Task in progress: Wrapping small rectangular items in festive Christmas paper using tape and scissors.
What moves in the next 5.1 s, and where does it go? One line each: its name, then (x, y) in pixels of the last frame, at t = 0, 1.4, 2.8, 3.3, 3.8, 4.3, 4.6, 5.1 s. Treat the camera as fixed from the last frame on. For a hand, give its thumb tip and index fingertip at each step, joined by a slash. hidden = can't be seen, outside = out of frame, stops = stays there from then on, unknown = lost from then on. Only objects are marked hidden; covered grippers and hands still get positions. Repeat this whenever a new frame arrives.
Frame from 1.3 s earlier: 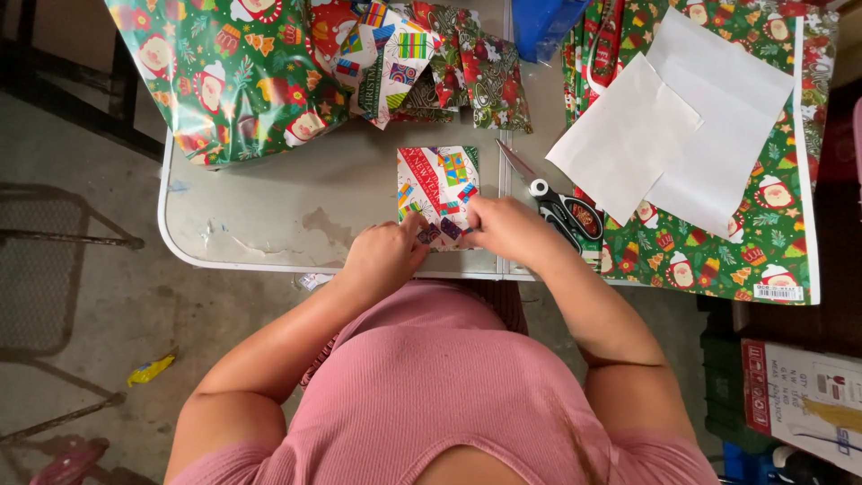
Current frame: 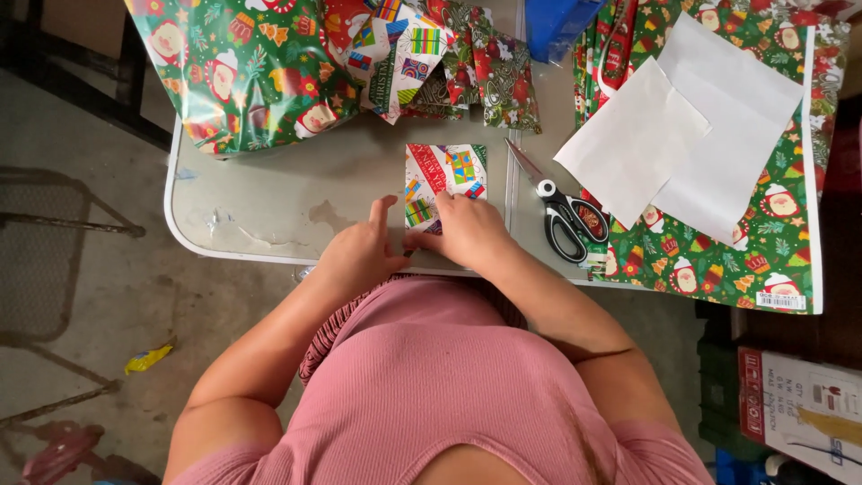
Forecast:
white gift-print wrapping paper pouch: (444, 189) (530, 153) (419, 214) (432, 215) (431, 212) (425, 219) (427, 215) (433, 221)
brown quilted wallet in clear plastic: hidden outside outside outside outside (594, 130) (612, 196) (590, 203)
left hand: (407, 264)/(393, 206) (462, 204)/(457, 198) (386, 182)/(380, 173) (415, 215)/(402, 176) (414, 218)/(395, 165) (448, 245)/(480, 188) (441, 237)/(481, 181) (453, 229)/(484, 206)
right hand: (401, 240)/(443, 218) (513, 226)/(513, 232) (516, 187)/(517, 175) outside outside (612, 141)/(626, 120) (621, 205)/(631, 189) (594, 222)/(626, 200)

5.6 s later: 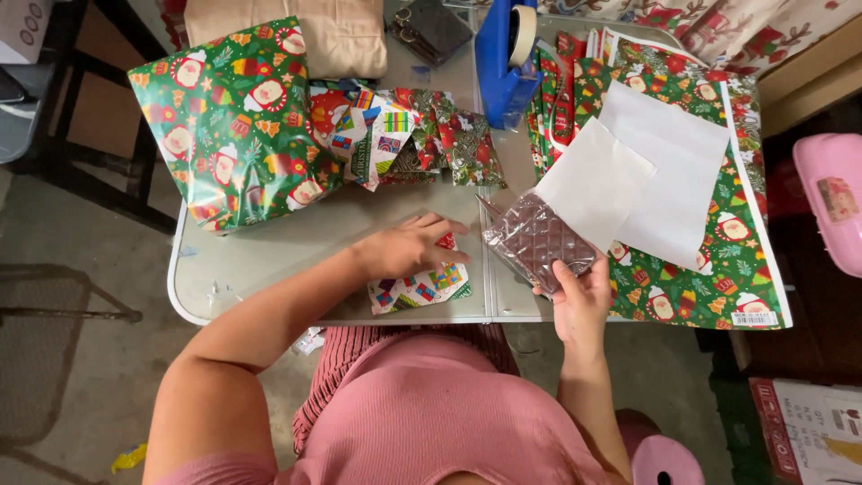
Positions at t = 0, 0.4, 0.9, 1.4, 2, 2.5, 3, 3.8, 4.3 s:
white gift-print wrapping paper pouch: (419, 280) (417, 280) (418, 282) (416, 277) (424, 288) (443, 289) (442, 289) (439, 292) (442, 282)
brown quilted wallet in clear plastic: (539, 244) (531, 240) (529, 240) (514, 236) (516, 221) (506, 220) (486, 204) (490, 225) hidden
left hand: (442, 278)/(466, 261) (448, 262)/(462, 260) (450, 253)/(449, 258) (445, 256)/(444, 244) (455, 262)/(458, 254) (480, 262)/(481, 254) (479, 251)/(479, 241) (479, 258)/(480, 249) (471, 242)/(470, 240)
right hand: (558, 261)/(582, 240) (553, 258)/(575, 238) (549, 258)/(572, 240) (536, 255)/(558, 234) (541, 228)/(552, 211) (491, 254)/(516, 234) (503, 226)/(479, 239) (512, 229)/(521, 207) (546, 331)/(530, 343)

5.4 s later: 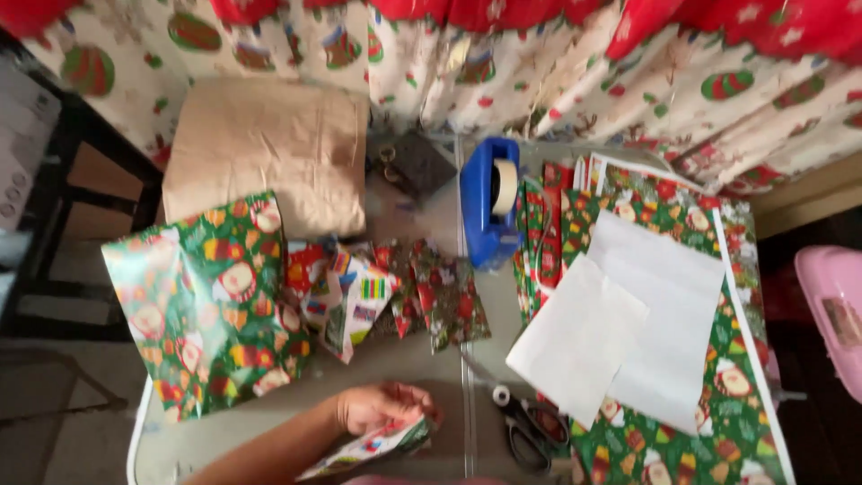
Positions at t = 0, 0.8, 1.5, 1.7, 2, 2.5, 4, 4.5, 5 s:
white gift-print wrapping paper pouch: (374, 445) (398, 352) (413, 328) (404, 333) (385, 346) (398, 356) (404, 343) (406, 322) (402, 336)
left hand: (417, 415)/(425, 413) (438, 318)/(454, 318) (425, 272)/(422, 264) (423, 297)/(416, 285) (402, 314)/(396, 302) (403, 351)/(390, 315) (417, 327)/(415, 313) (421, 338)/(426, 312) (389, 317)/(392, 303)
right hand: (500, 336)/(497, 334) (475, 312)/(478, 310) (505, 352)/(499, 313) (447, 298)/(449, 272) (427, 306)/(434, 296) (418, 324)/(422, 321) (436, 321)/(446, 313) (447, 322)/(444, 333) (443, 318)/(444, 311)

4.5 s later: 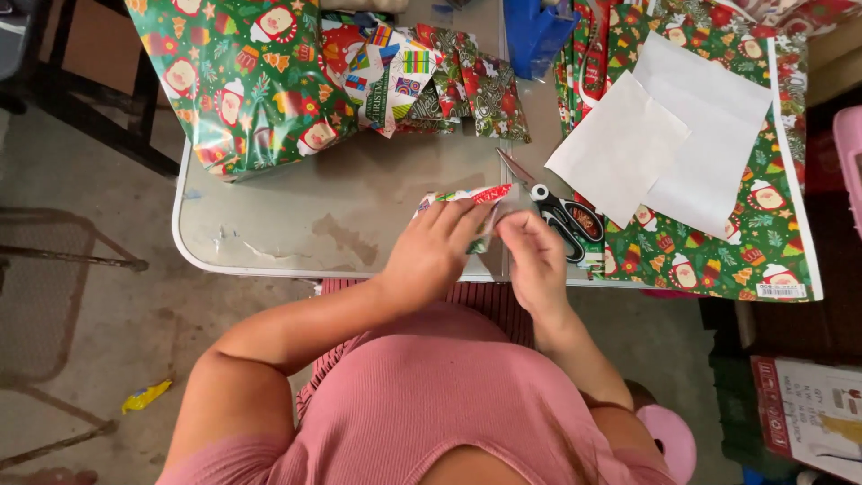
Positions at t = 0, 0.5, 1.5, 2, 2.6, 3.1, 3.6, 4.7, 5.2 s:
white gift-print wrapping paper pouch: (462, 216) (457, 228) (440, 210) (442, 204) (443, 203) (447, 203) (447, 202) (449, 196) (451, 197)
left hand: (472, 235)/(485, 208) (451, 205)/(453, 194) (424, 258)/(427, 252) (421, 253)/(436, 245) (443, 255)/(447, 252) (428, 257)/(431, 250) (452, 246)/(451, 245) (432, 240)/(430, 242) (429, 246)/(414, 242)
right hand: (502, 221)/(496, 232) (498, 218)/(498, 214) (471, 244)/(472, 251) (468, 248)/(467, 253) (467, 250)/(469, 251) (475, 251)/(477, 254) (474, 242)/(477, 246) (467, 241)/(466, 248) (463, 242)/(469, 245)

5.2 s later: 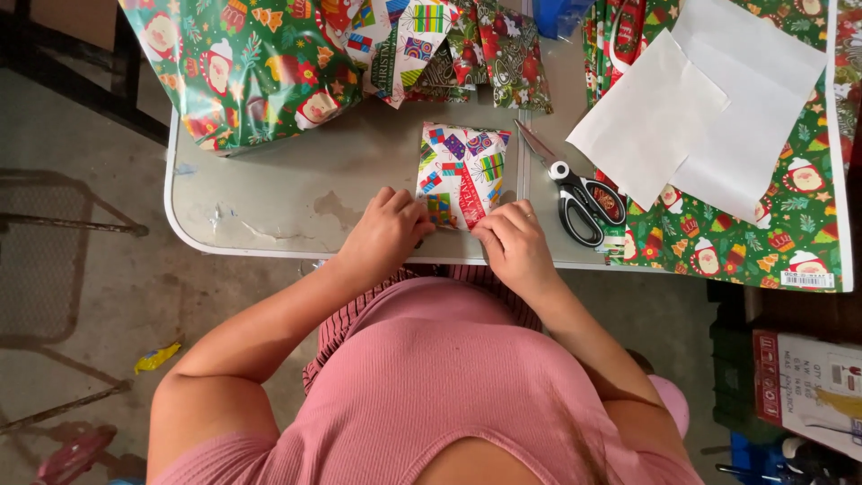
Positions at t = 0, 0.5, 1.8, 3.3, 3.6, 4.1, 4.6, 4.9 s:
strip of clear tape: hidden hidden hidden (565, 16) (563, 17) (597, 25) (504, 229) (463, 233)
left hand: (436, 228)/(421, 223) (435, 225)/(417, 224) (452, 257)/(457, 229) (443, 248)/(467, 227) (451, 254)/(467, 222) (450, 253)/(467, 225) (462, 262)/(452, 220) (462, 282)/(452, 227)
right hand: (473, 227)/(479, 231) (472, 222)/(486, 227) (493, 222)/(505, 220) (556, 26)/(549, 38) (558, 26)/(552, 40) (596, 38)/(597, 64) (505, 220)/(508, 228) (470, 226)/(481, 233)

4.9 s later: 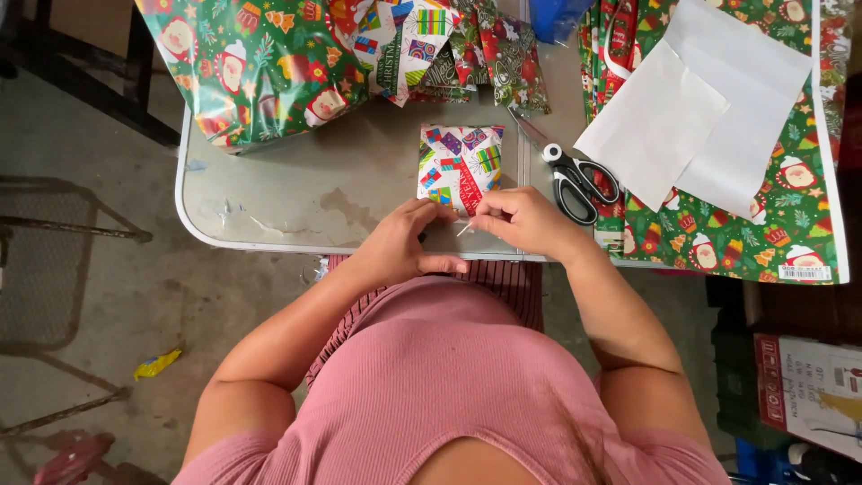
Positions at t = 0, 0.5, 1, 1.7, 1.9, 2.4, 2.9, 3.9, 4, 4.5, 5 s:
left hand: (466, 273)/(454, 222) (472, 259)/(451, 223) (450, 221)/(446, 216) (447, 216)/(439, 212) (446, 217)/(439, 212) (444, 213)/(439, 211) (443, 213)/(439, 209) (445, 215)/(439, 204) (446, 215)/(435, 188) (421, 221)/(399, 186) (428, 209)/(406, 183)
right hand: (472, 221)/(483, 227) (455, 228)/(499, 227) (467, 220)/(497, 223) (457, 217)/(489, 221) (457, 218)/(489, 221) (457, 216)/(490, 214) (466, 215)/(509, 222) (452, 218)/(450, 178) stops

